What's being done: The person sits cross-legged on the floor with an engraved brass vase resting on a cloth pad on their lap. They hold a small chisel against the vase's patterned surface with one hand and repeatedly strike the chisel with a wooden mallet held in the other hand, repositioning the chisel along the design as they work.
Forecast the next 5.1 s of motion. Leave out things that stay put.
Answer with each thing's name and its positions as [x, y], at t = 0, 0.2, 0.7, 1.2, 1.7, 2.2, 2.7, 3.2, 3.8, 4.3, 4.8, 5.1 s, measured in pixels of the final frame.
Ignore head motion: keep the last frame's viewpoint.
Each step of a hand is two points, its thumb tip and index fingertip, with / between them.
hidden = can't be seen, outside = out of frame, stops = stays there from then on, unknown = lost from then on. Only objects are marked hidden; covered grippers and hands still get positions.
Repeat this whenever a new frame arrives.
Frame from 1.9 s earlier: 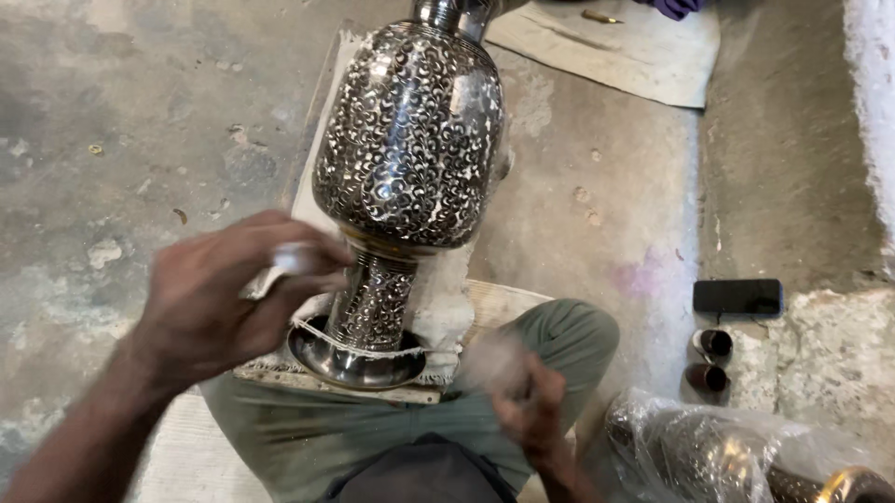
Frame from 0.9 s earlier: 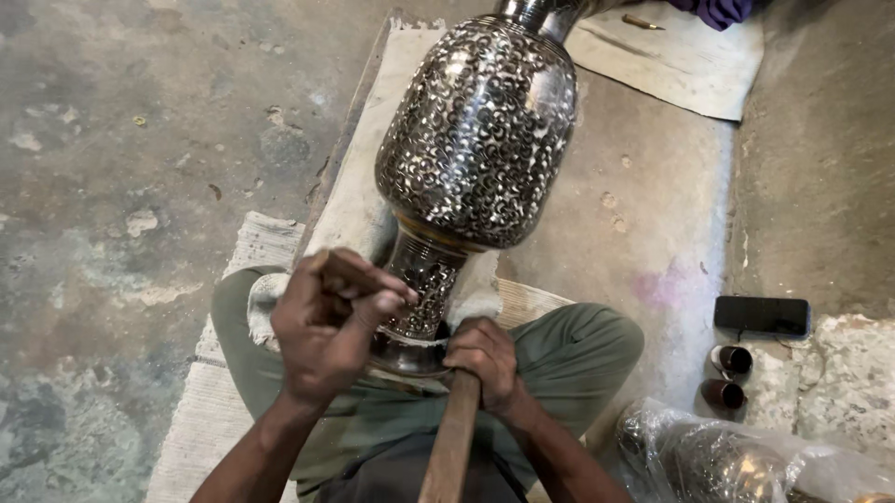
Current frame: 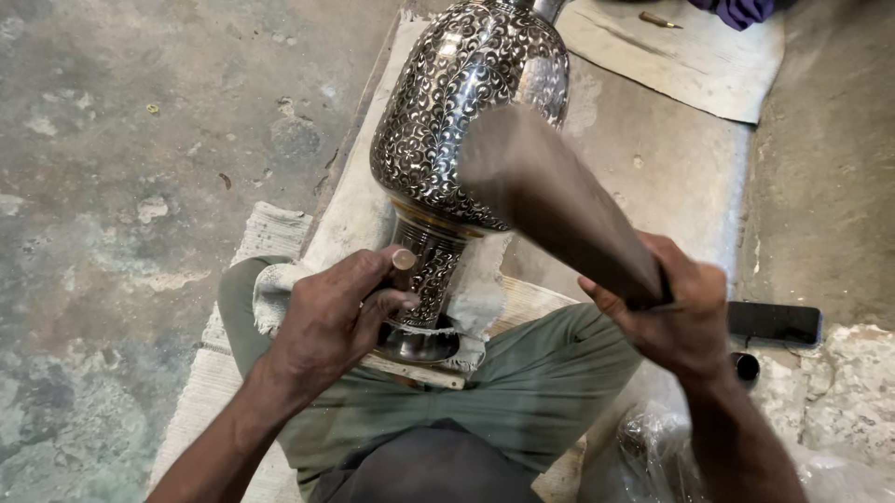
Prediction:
wooden mallet stick: [573, 212] [541, 176] [522, 221] [482, 245] [483, 243] [533, 204] [576, 203] [490, 257] [488, 242] [510, 219] [520, 203] [509, 274]
small metal chisel: [400, 268] [398, 274] [416, 270] [417, 280] [422, 274] [424, 277] [434, 280] [431, 279] [433, 273] [438, 276] [440, 278] [428, 285]
left hand: [402, 293]/[402, 238] [397, 297]/[405, 253] [415, 299]/[418, 254] [423, 306]/[421, 264] [422, 308]/[424, 273] [405, 301]/[423, 264] [420, 308]/[434, 274] [401, 302]/[426, 274] [417, 297]/[434, 259] [394, 306]/[435, 260] [390, 302]/[434, 256] [431, 301]/[436, 277]
right hand: [588, 279]/[621, 236] [597, 284]/[614, 238] [580, 278]/[580, 245] [595, 279]/[595, 259] [588, 283]/[580, 252] [595, 281]/[583, 241] [590, 304]/[605, 260] [590, 302]/[588, 246] [599, 297]/[596, 258] [591, 289]/[599, 255] [602, 295]/[602, 264] [615, 314]/[624, 290]

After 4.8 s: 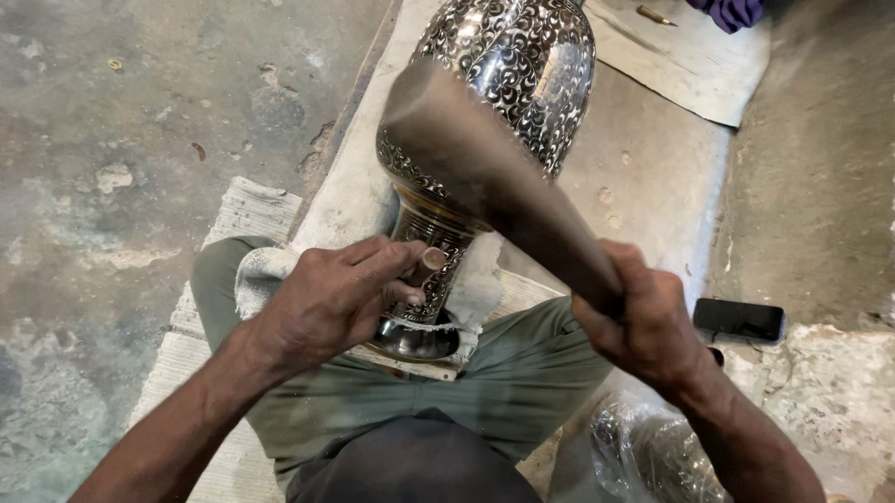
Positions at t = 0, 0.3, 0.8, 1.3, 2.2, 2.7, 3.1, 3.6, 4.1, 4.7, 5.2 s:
wooden mallet stick: [510, 193] [497, 264] [647, 333] [717, 387] [565, 346] [564, 352] [642, 417] [625, 362] [529, 343] [524, 347] [604, 387]
small metal chisel: [428, 265] [416, 273] [479, 307] [484, 313] [480, 322] [488, 329] [495, 335] [497, 329] hidden hidden [477, 341]
left hand: [375, 289]/[423, 244] [418, 290]/[426, 265] [427, 280]/[485, 286] [433, 295]/[480, 293] [435, 298]/[493, 303] [456, 295]/[514, 307] [451, 283]/[497, 319] [446, 299]/[498, 306] [425, 293]/[494, 295] [441, 309]/[492, 305] [419, 310]/[481, 320]
right hand: [586, 288]/[588, 258] [599, 307]/[609, 285] [573, 349]/[587, 340] [565, 347]/[581, 341] [576, 347]/[591, 341] [599, 367]/[616, 353] [602, 371]/[618, 371] [558, 376]/[573, 373] [533, 368]/[545, 368] [554, 371]/[572, 357] [555, 366]/[571, 360]

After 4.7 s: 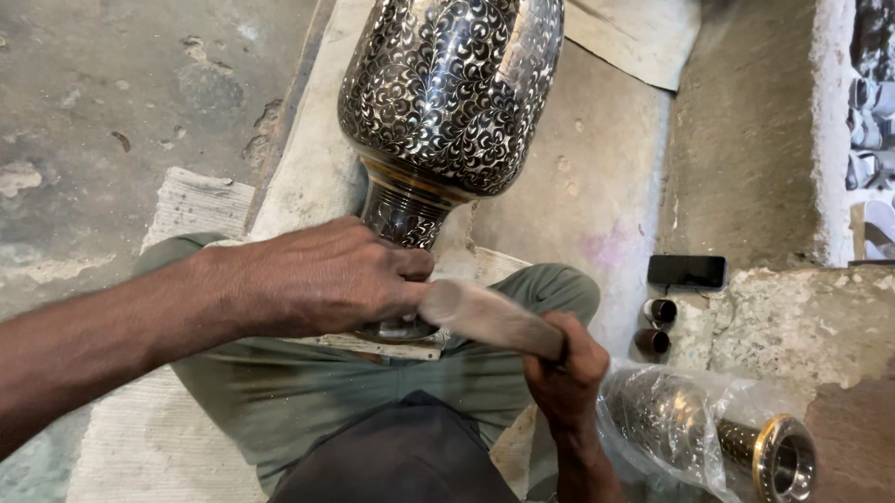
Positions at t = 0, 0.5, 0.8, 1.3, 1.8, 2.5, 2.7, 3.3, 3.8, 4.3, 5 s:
wooden mallet stick: [496, 320] [575, 349] [500, 320] [485, 321] [611, 235] [533, 144] [521, 104] [537, 73] [488, 173] [430, 162] [451, 127]
small metal chisel: hidden [454, 319] [427, 292] [371, 235] [293, 157] [371, 191] [368, 191] [357, 197] [361, 199] [370, 203] [373, 204]
left hand: [415, 292]/[467, 282] [392, 295]/[456, 298] [395, 293]/[451, 284] [386, 286]/[444, 278] [340, 193]/[319, 167] [373, 221]/[367, 164] [373, 225]/[367, 164] [376, 230]/[364, 178] [370, 232]/[365, 179] [368, 228]/[370, 178] [351, 229]/[374, 186]
right hand: [527, 340]/[543, 324] [528, 335]/[543, 327] [518, 337]/[531, 328] [499, 347]/[517, 337] [521, 327]/[536, 311] [561, 238]/[577, 211] [562, 211]/[573, 194] [543, 209]/[562, 203] [547, 213]/[564, 205] [548, 214]/[557, 205] [552, 216]/[555, 196]

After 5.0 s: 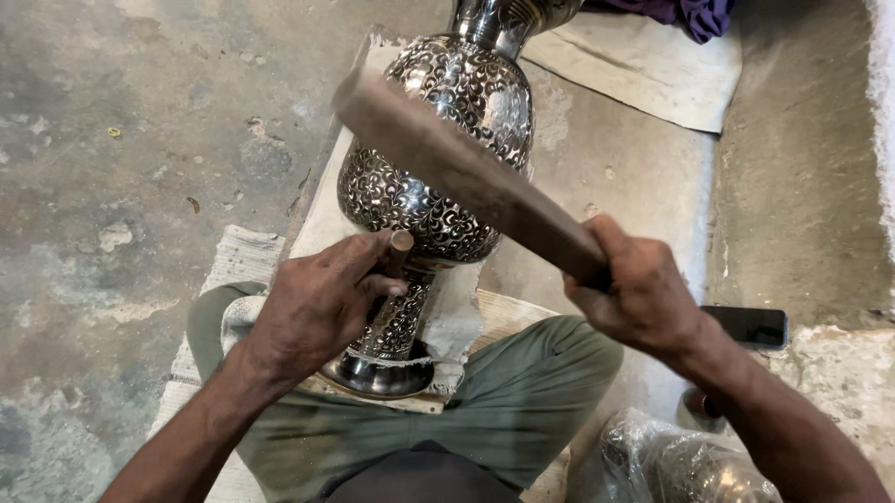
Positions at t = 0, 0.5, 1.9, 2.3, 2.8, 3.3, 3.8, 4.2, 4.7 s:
wooden mallet stick: [475, 182] [470, 235] [472, 210] [449, 222] [489, 186] [458, 233] [501, 196] [510, 190] [603, 209]
small metal chisel: [397, 256] [380, 256] [389, 247] [381, 250] [387, 248] [392, 256] [408, 248] [406, 242] [340, 225]
left hand: [377, 278]/[397, 239] [381, 285]/[383, 241] [389, 270]/[386, 228] [380, 272]/[381, 230] [378, 273]/[387, 226] [392, 271]/[401, 220] [388, 271]/[410, 221] [394, 272]/[405, 208] [371, 237]/[358, 219]
right hand: [578, 266]/[580, 246] [569, 270]/[578, 248] [556, 267]/[567, 243] [556, 257]/[559, 232] [559, 269]/[566, 250] [568, 273]/[573, 251] [573, 275]/[578, 256] [586, 270]/[591, 256] [575, 300]/[590, 288]

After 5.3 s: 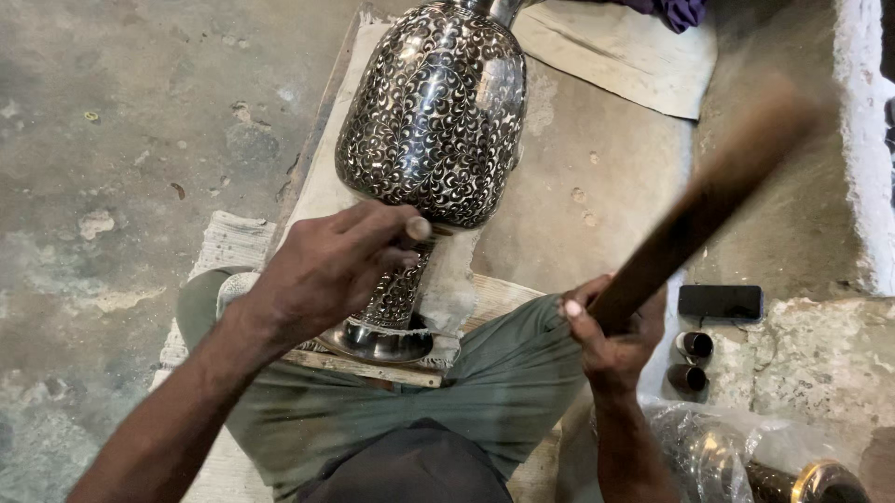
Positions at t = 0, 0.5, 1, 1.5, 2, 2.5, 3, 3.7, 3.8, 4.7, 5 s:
wooden mallet stick: [692, 217] [585, 168] [619, 144] [602, 157] [573, 172] [465, 206] [600, 172] [588, 227] [530, 249] [543, 246] [511, 234]
small metal chisel: [413, 233] [433, 223] [429, 225] [432, 226] [435, 225] [429, 234] [449, 240] [463, 241] [463, 240] [463, 245] [456, 246]
left hand: [408, 254]/[423, 222] [399, 242]/[432, 202] [394, 246]/[426, 199] [398, 250]/[431, 210] [405, 244]/[428, 204] [392, 241]/[429, 199] [421, 258]/[447, 229] [418, 254]/[446, 224] [422, 251]/[446, 223] [413, 250]/[457, 229] [422, 244]/[455, 227]
right hand: [575, 302]/[604, 283] [574, 271]/[588, 260] [578, 251]/[597, 235] [580, 260]/[592, 228] [581, 264]/[602, 231] [576, 255]/[581, 234] [576, 280]/[596, 262] [580, 272]/[594, 255] [573, 281]/[581, 269] stops

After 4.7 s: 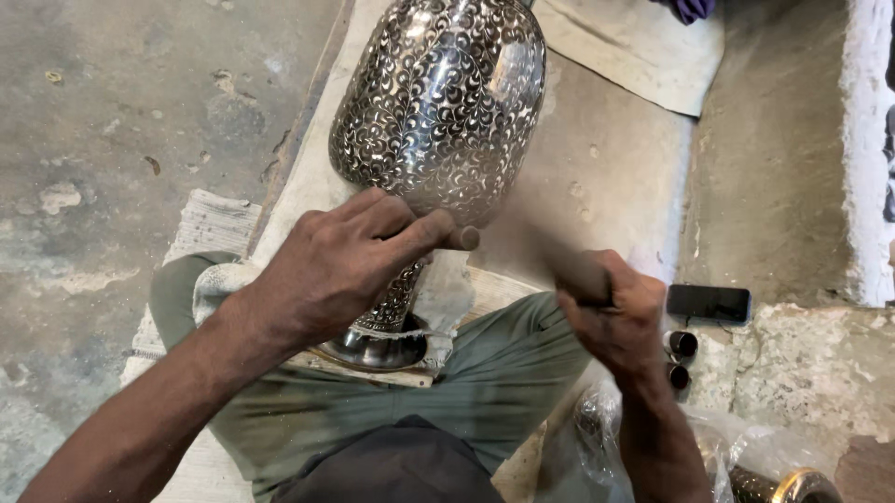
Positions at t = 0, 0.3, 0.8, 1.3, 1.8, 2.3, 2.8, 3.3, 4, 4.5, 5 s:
wooden mallet stick: [538, 240] [506, 226] [533, 232] [513, 235] [477, 235] [199, 421] [420, 430] [516, 181] [446, 268] [475, 248] [536, 233]
small metal chisel: [459, 239] [452, 239] [456, 239] [394, 228] [339, 218] [290, 209] [307, 245] [391, 279] [376, 289] [393, 281] [398, 292]
left hand: [406, 241]/[454, 222] [416, 235]/[453, 220] [415, 243]/[452, 222] [397, 243]/[432, 228] [385, 248]/[411, 229] [313, 226]/[302, 204] [339, 268]/[322, 235] [349, 307]/[389, 260] [343, 313]/[379, 268] [343, 305]/[388, 272] [344, 310]/[387, 277]
right hand: [563, 275]/[576, 266] [561, 274]/[572, 267] [565, 271]/[579, 265] [563, 274]/[580, 262] [559, 285]/[574, 272] [385, 372]/[383, 343] [386, 355]/[411, 339] [497, 316]/[505, 302] [524, 307]/[533, 285] [527, 296]/[533, 287] [539, 302]/[544, 285]

